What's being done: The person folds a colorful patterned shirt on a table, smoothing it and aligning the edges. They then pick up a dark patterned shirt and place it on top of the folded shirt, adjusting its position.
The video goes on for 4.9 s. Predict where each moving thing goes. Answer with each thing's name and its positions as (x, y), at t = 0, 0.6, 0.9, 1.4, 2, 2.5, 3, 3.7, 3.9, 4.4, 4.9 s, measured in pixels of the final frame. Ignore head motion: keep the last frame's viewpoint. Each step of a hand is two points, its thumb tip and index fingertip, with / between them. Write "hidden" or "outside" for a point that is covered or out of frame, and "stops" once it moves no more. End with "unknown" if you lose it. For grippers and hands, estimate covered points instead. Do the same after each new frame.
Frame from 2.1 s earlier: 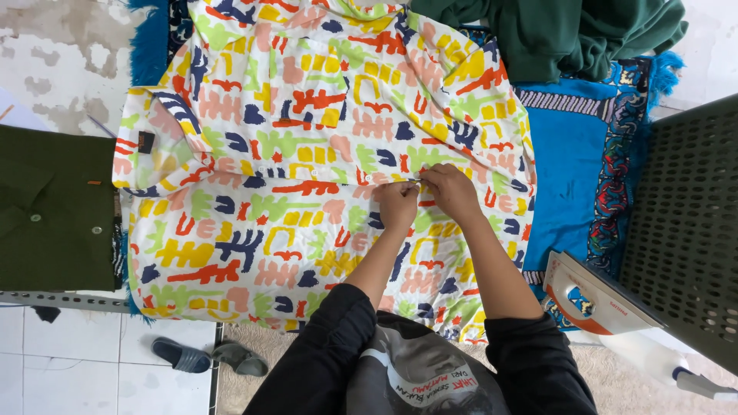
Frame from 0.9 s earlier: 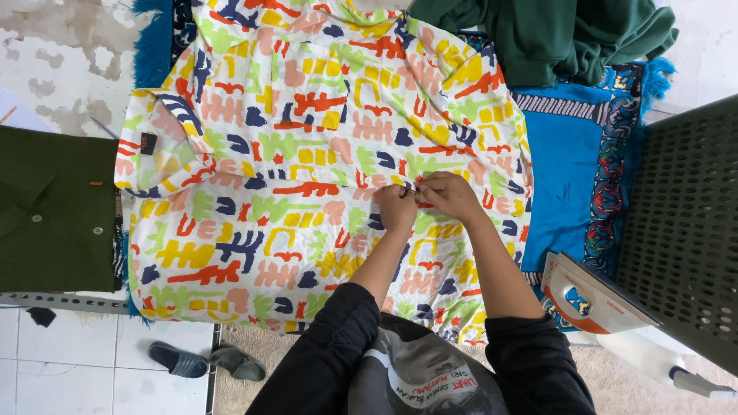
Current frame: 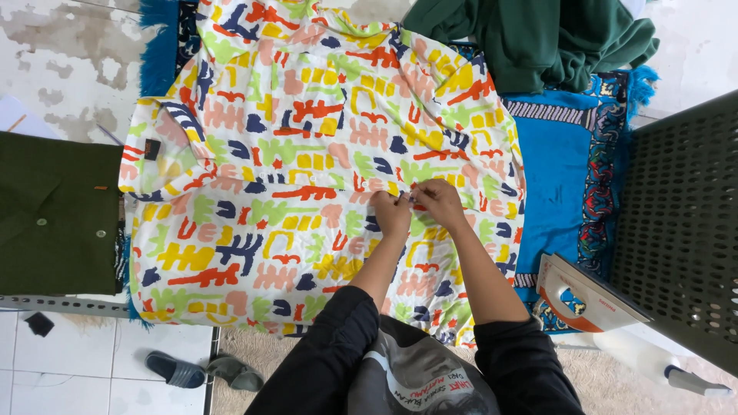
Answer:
left hand: (405, 194)/(397, 197) (414, 205)/(406, 204) (457, 214)/(455, 211) (465, 194)/(462, 194) (464, 198)/(464, 197) (464, 197)/(462, 196) (459, 196)/(458, 197) (462, 193)/(461, 194) (466, 194)/(462, 196) (459, 194)/(463, 198) (455, 193)/(461, 201)
right hand: (412, 194)/(412, 191) (457, 207)/(459, 191) (473, 193)/(470, 190) (476, 184)/(476, 182) (474, 194)/(472, 190) stops

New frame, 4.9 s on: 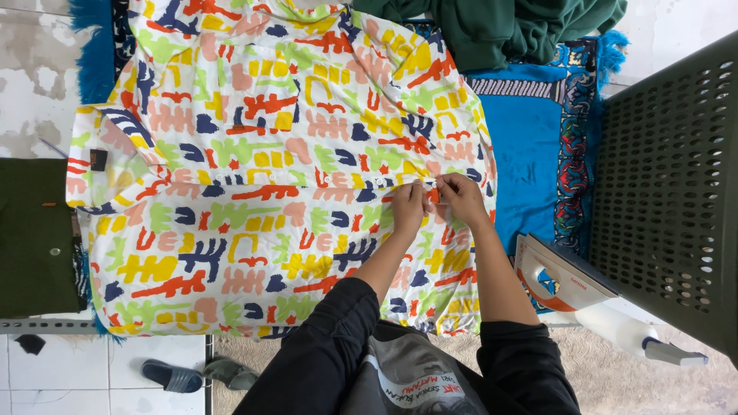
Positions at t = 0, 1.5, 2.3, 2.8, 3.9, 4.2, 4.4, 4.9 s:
left hand: (419, 184)/(426, 192) (427, 186)/(433, 188) (431, 187)/(432, 186) (430, 186)/(431, 185) (431, 190)/(431, 189) (430, 193)/(432, 193) (428, 196)/(432, 198) (431, 186)/(431, 194)

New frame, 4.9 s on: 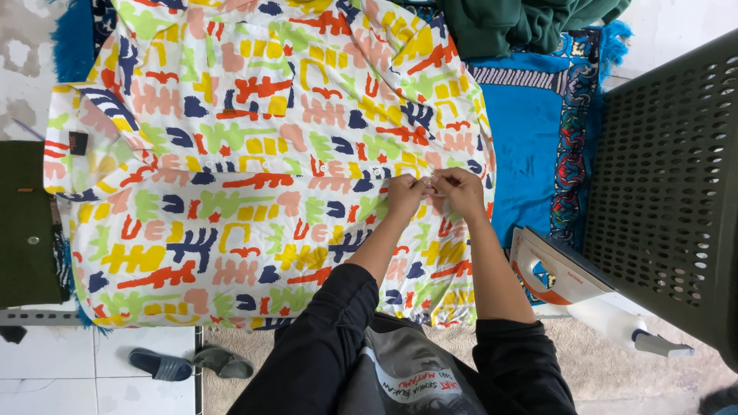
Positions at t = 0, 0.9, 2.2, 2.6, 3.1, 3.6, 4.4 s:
colorful patterned white shirt: (281, 166) (283, 173) (267, 198) (242, 224) (249, 212) (226, 145) (250, 146)
left hand: (427, 177)/(427, 185) (288, 231)/(259, 204) (143, 329)/(139, 328) (102, 379)/(108, 363) (96, 383)/(114, 361) outside (60, 271)/(75, 265)
right hand: (430, 180)/(433, 174) (504, 168)/(516, 160) (450, 323)/(455, 329) (463, 342)/(462, 340) (460, 352)/(458, 347) (621, 150)/(601, 106) (496, 272)/(495, 269)

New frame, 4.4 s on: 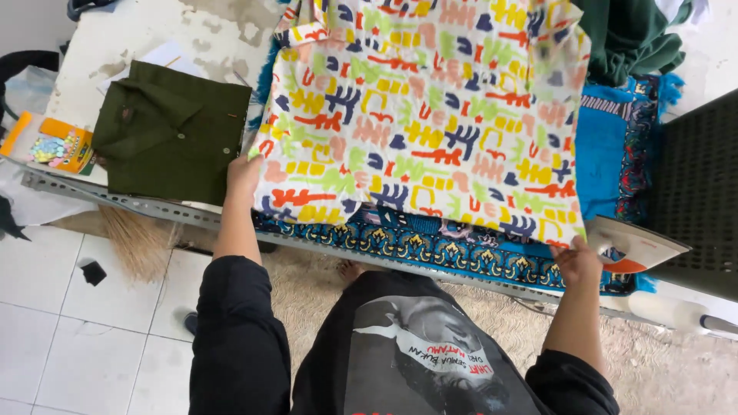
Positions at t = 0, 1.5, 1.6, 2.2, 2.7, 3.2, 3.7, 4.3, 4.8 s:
colorful patterned white shirt: (417, 92) (416, 130) (413, 132) (412, 140) (407, 138) (412, 127) (412, 127) (412, 115) (407, 115)
left hand: (265, 158)/(266, 162) (273, 254)/(264, 248) (258, 251)/(255, 243) (254, 281)/(249, 282) (325, 247)/(329, 251) (311, 282)/(307, 287) (328, 224)/(311, 199) (306, 199)/(284, 185) (333, 191)/(310, 175)
right hand: (578, 234)/(573, 237) (517, 268)/(541, 264) (516, 268)/(540, 264) (516, 268)/(542, 263) (515, 266)/(540, 262) (516, 265)/(539, 261) (531, 287)/(546, 277) (537, 183)/(544, 176) (575, 121)/(572, 126)

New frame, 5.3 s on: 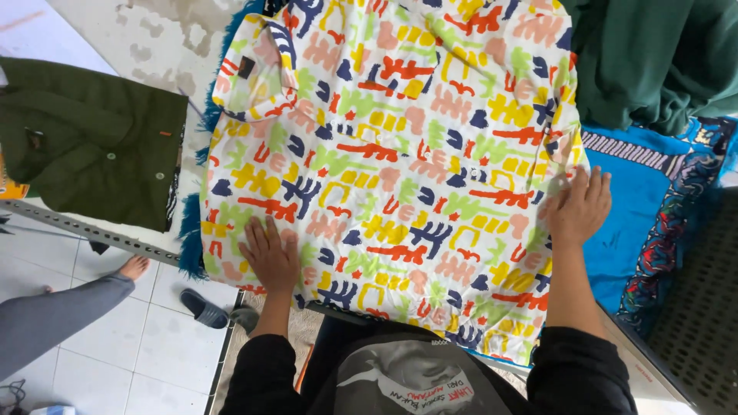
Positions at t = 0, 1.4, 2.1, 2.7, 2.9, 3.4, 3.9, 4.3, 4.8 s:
left hand: (291, 235)/(265, 215) (215, 239)/(213, 238) (252, 225)/(243, 195) (304, 281)/(308, 258) (299, 294)/(302, 271) (285, 291)/(285, 268) (224, 254)/(219, 244) (159, 225)/(163, 225) (158, 216)/(174, 220)
right hand: (570, 183)/(589, 167) (479, 319)/(510, 316) (468, 325)/(499, 332) (453, 312)/(488, 301) (468, 324)/(499, 313) (473, 332)/(501, 320) (452, 343)/(486, 339) (419, 343)/(451, 340) (424, 342)/(456, 339)

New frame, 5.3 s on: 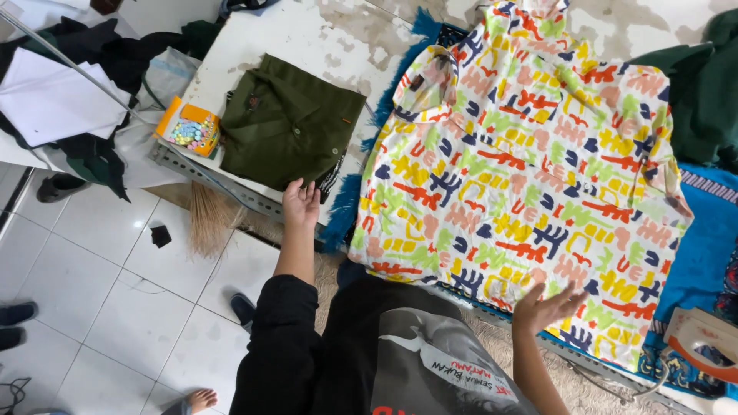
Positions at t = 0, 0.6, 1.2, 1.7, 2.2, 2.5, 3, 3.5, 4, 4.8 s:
folded olive green shirt: (291, 122) (293, 122) (279, 110) (286, 122) (319, 73) (348, 25) (348, 35) stops
folded dark brown patterned shirt: hidden (330, 195) (330, 195) (330, 195) (330, 195) (330, 195) (297, 144) (294, 140) (313, 163) (586, 276)
left hand: (301, 178)/(300, 181) (297, 168)/(299, 175) (271, 164)/(267, 166) (271, 165)/(281, 158) (262, 74)/(284, 68) (250, 67)/(271, 64) (255, 169)/(231, 175) (242, 161)/(224, 157) (248, 167)/(246, 161) (529, 219)/(527, 208)
right hand: (544, 284)/(577, 282) (337, 144)/(345, 159) (297, 113)/(314, 126) (301, 111)/(316, 120) (353, 64)/(365, 64) (376, 72)/(387, 68) (332, 158)/(358, 148) (324, 145)/(327, 142) (354, 176)/(355, 162) (602, 339)/(609, 324)

